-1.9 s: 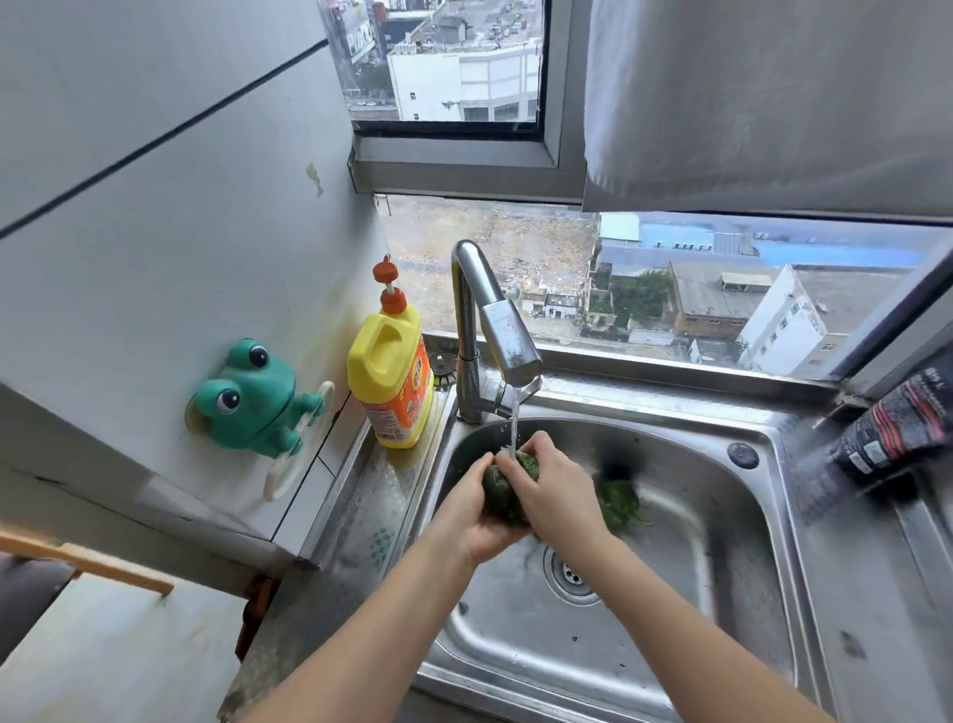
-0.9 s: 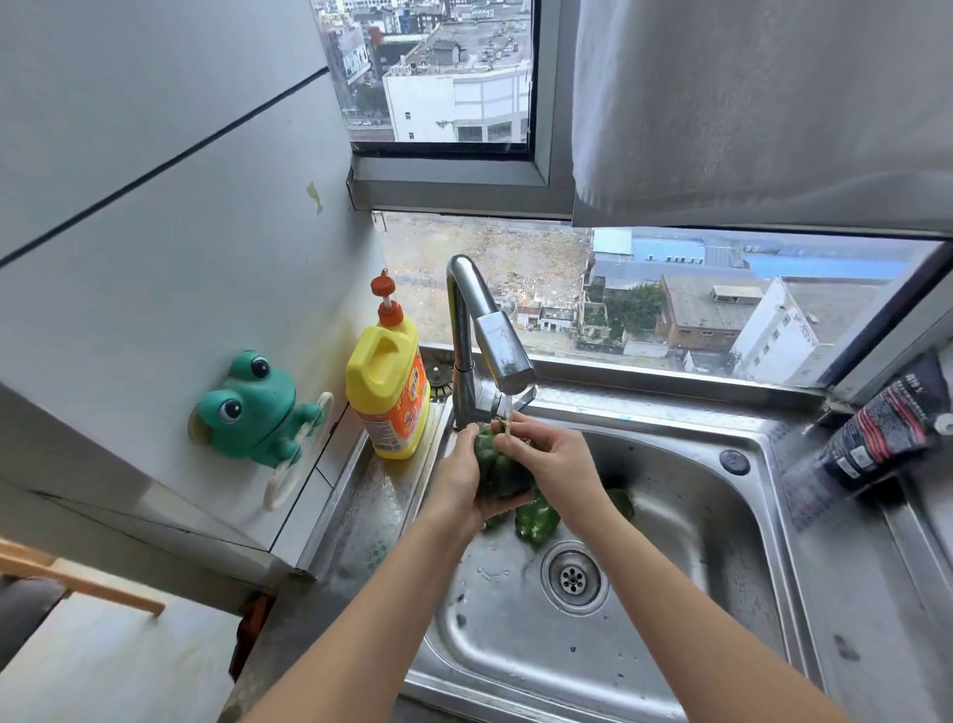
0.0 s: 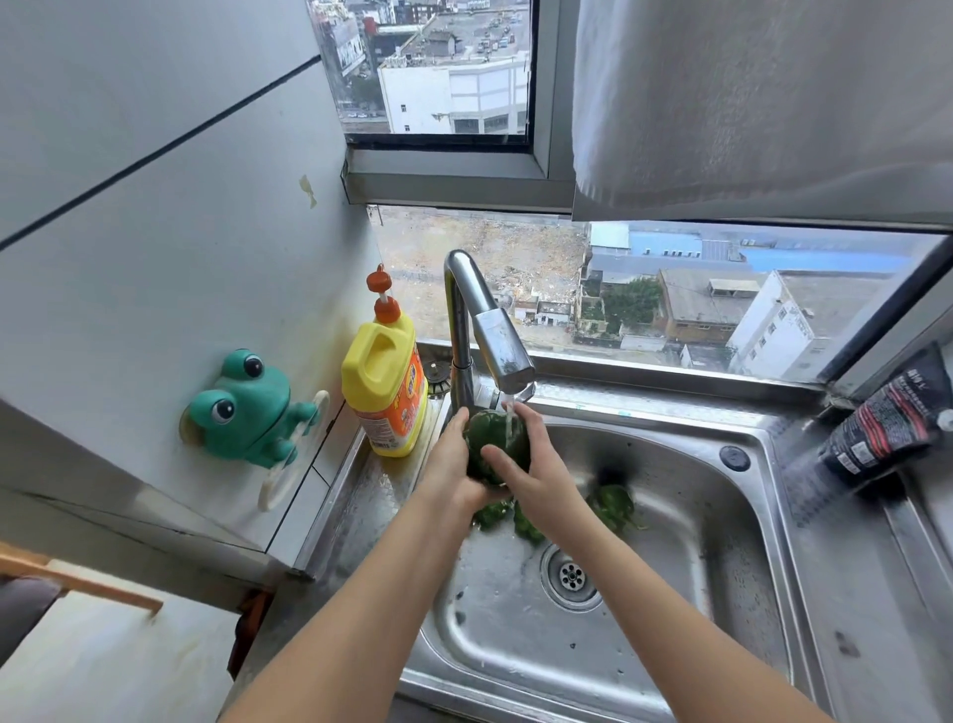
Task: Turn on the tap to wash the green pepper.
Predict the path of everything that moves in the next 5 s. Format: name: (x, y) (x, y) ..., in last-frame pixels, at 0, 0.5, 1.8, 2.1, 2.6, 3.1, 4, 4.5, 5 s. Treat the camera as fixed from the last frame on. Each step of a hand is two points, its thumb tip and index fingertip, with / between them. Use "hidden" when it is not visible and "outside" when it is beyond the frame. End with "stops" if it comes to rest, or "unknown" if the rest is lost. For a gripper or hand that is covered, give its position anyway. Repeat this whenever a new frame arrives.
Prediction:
dark green bell pepper: (496, 443) (510, 434) (521, 456) (505, 439) (506, 424) (532, 434) (520, 426) stops
left hand: (480, 408)/(510, 426) (482, 403)/(513, 410) (497, 419)/(522, 426) (480, 405)/(505, 404) (488, 392)/(501, 401) (503, 407)/(503, 392) (484, 392)/(496, 398) (491, 390)/(496, 379) (491, 393)/(499, 398)
right hand: (482, 450)/(493, 413) (527, 387)/(504, 403) (512, 434)/(506, 421) (503, 450)/(488, 408) (515, 409)/(515, 378) (546, 415)/(528, 414) (499, 403)/(508, 410) (505, 387)/(487, 398) (516, 397)/(507, 404)

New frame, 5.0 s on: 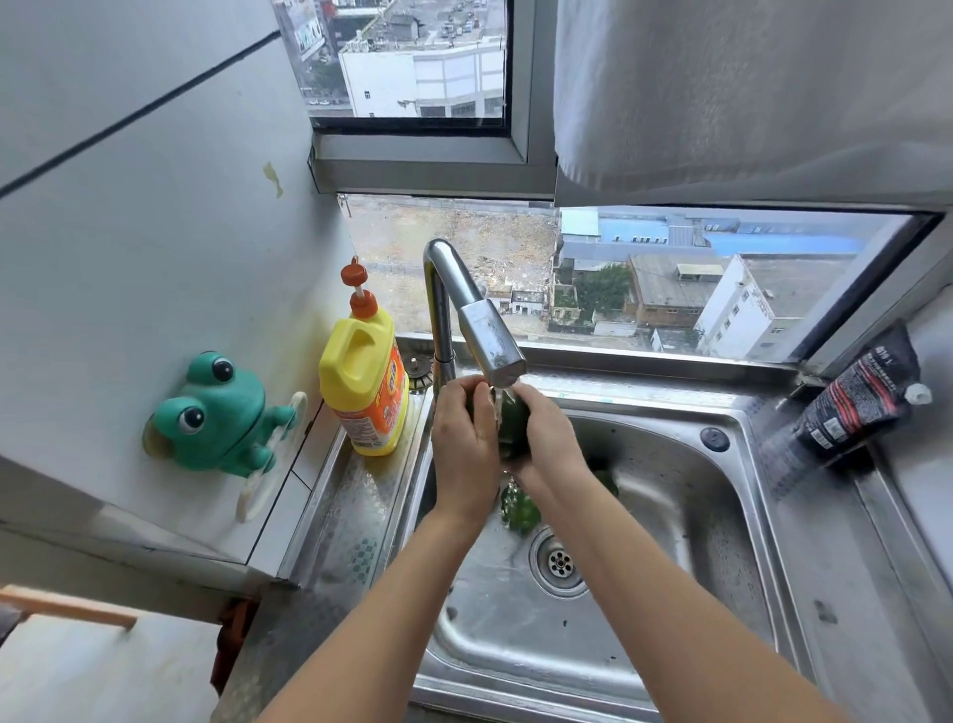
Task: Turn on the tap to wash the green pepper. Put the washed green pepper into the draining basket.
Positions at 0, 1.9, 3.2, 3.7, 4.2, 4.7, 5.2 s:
dark green bell pepper: (508, 422) (484, 477) hidden (478, 461) (496, 471) (587, 544) (695, 643)
left hand: (479, 387)/(487, 391) (492, 466)/(491, 453) unknown
right hand: (503, 389)/(495, 397) (488, 403)/(495, 385) unknown

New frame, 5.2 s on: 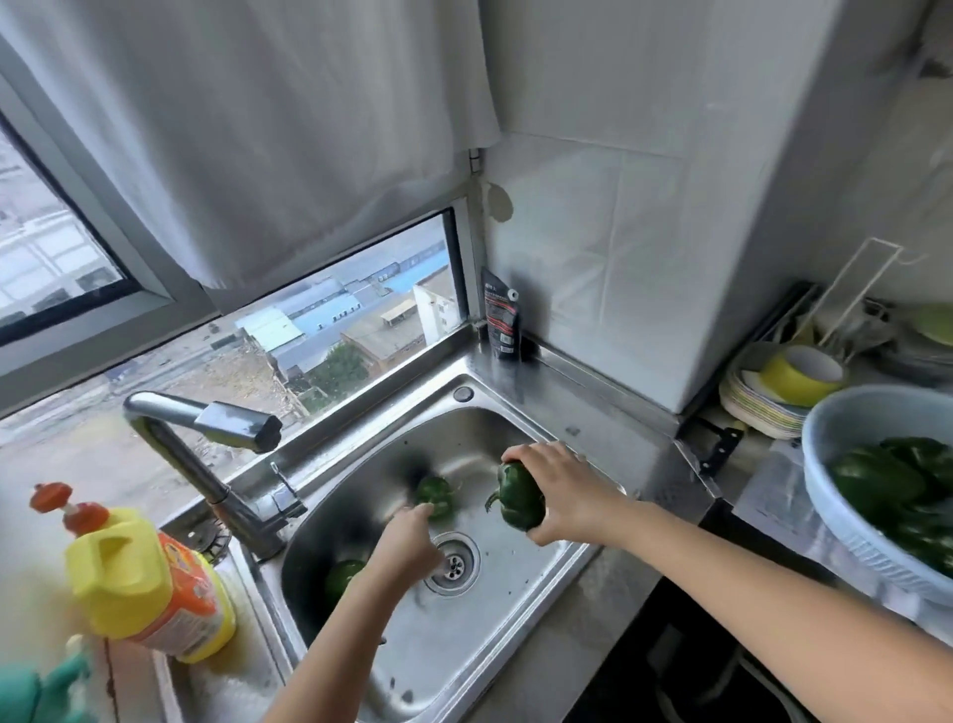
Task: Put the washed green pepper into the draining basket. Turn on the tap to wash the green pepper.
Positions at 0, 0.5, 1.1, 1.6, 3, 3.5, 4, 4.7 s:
dark green bell pepper: (520, 493) (711, 461) outside outside hidden hidden hidden hidden
green bell pepper: (394, 551) (394, 551) (394, 551) (394, 551) (392, 551) (399, 562) (367, 537) (336, 539)
left hand: (435, 556)/(431, 511) (648, 465)/(657, 450) (861, 491)/(863, 478) (842, 483)/(863, 481) (329, 607)/(308, 607) (332, 591)/(315, 606) (349, 538)/(345, 562) (313, 516)/(339, 511)
right hand: (527, 531)/(504, 456) (705, 499)/(714, 411) outside outside (397, 542)/(384, 512) (401, 563)/(380, 540) (377, 542)/(360, 499) (274, 465)/(291, 471)

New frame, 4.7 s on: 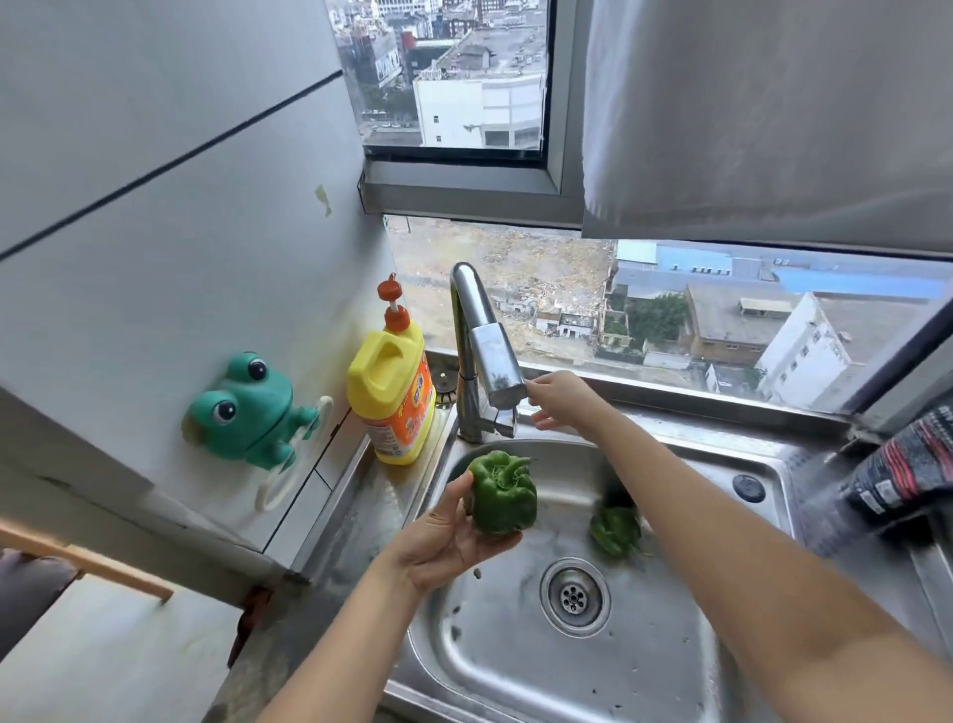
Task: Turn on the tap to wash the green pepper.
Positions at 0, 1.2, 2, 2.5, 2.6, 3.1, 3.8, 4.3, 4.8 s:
green bell pepper: (500, 492) (514, 508) (511, 476) (518, 469) (517, 470) (519, 468) (516, 467) (508, 454) (523, 455)
left hand: (487, 479)/(518, 481) (504, 475)/(529, 494) (489, 434)/(521, 446) (521, 438)/(531, 451) (520, 436)/(520, 448) (508, 425)/(537, 441) (511, 429)/(531, 438) (518, 421)/(532, 429) (517, 416)/(516, 413)
right hand: (510, 392)/(520, 406) (508, 483)/(513, 475) (492, 451)/(487, 437) (529, 439)/(504, 434) (527, 442)/(503, 434) (508, 438)/(520, 422) (514, 433)/(512, 423) (510, 440)/(514, 406) (521, 420)/(502, 419)

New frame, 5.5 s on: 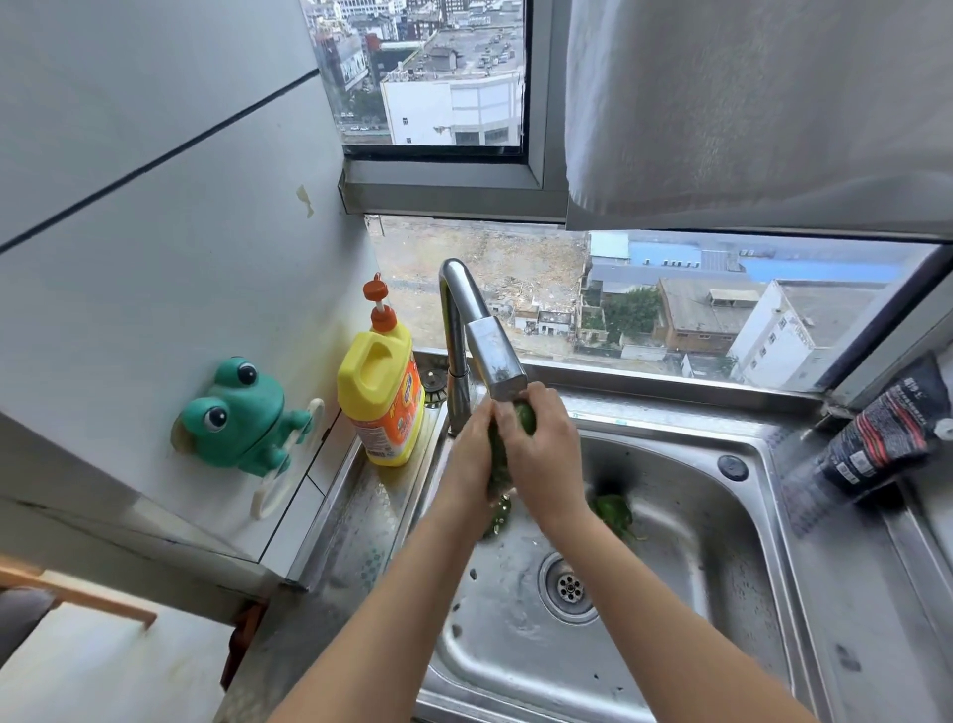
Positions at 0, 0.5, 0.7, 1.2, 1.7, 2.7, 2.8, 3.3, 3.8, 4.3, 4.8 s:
green bell pepper: (506, 440) (503, 438) (504, 435) (507, 435) (503, 429) (510, 480) (509, 481) (493, 497) (473, 497) (497, 497) (572, 507)
left hand: (494, 402)/(526, 407) (495, 390)/(516, 399) (495, 399)/(523, 408) (509, 403)/(508, 403) (480, 399)/(490, 412) (531, 475)/(519, 473) (537, 506)/(508, 458) (519, 527)/(484, 479) (456, 464)/(508, 494) (494, 467)/(516, 506) (600, 523)/(553, 474)
right hand: (499, 403)/(502, 410) (486, 409)/(485, 393) (476, 436)/(490, 391) (514, 389)/(494, 403) (499, 415)/(509, 396) (529, 415)/(535, 415) (522, 401)/(542, 395) (504, 407)/(504, 405) (494, 397)/(501, 385) (522, 443)/(524, 425) (550, 563)/(567, 480)

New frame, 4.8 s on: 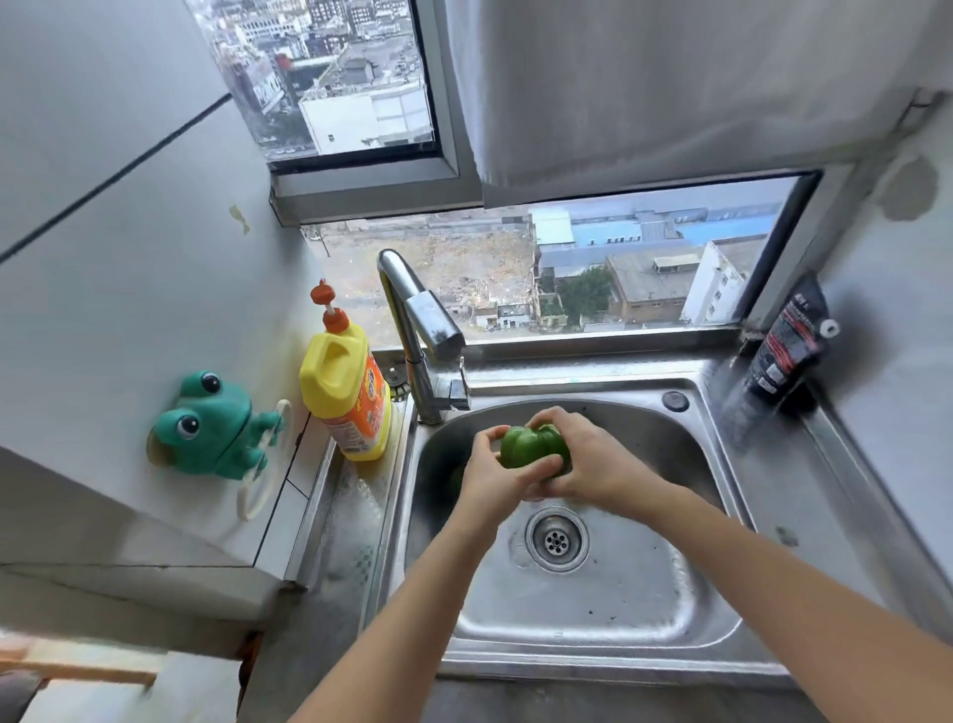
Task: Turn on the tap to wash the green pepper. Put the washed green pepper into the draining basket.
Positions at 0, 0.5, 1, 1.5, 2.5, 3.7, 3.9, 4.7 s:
green bell pepper: (533, 452) (598, 465) (725, 579) outside outside hidden hidden hidden
green bell pepper: (578, 472) (578, 472) (578, 472) (578, 472) (578, 472) (578, 471) (575, 474) (501, 459)
left hand: (558, 459)/(514, 429) (540, 459)/(559, 433) (633, 543)/(652, 514) outside outside (437, 488)/(433, 476) (435, 484)/(430, 472) (476, 434)/(510, 462)
right hand: (520, 501)/(525, 429) (589, 513)/(601, 421) (681, 613)/(748, 521) outside outside (573, 475)/(580, 446) (569, 488)/(569, 448) (485, 491)/(494, 423)

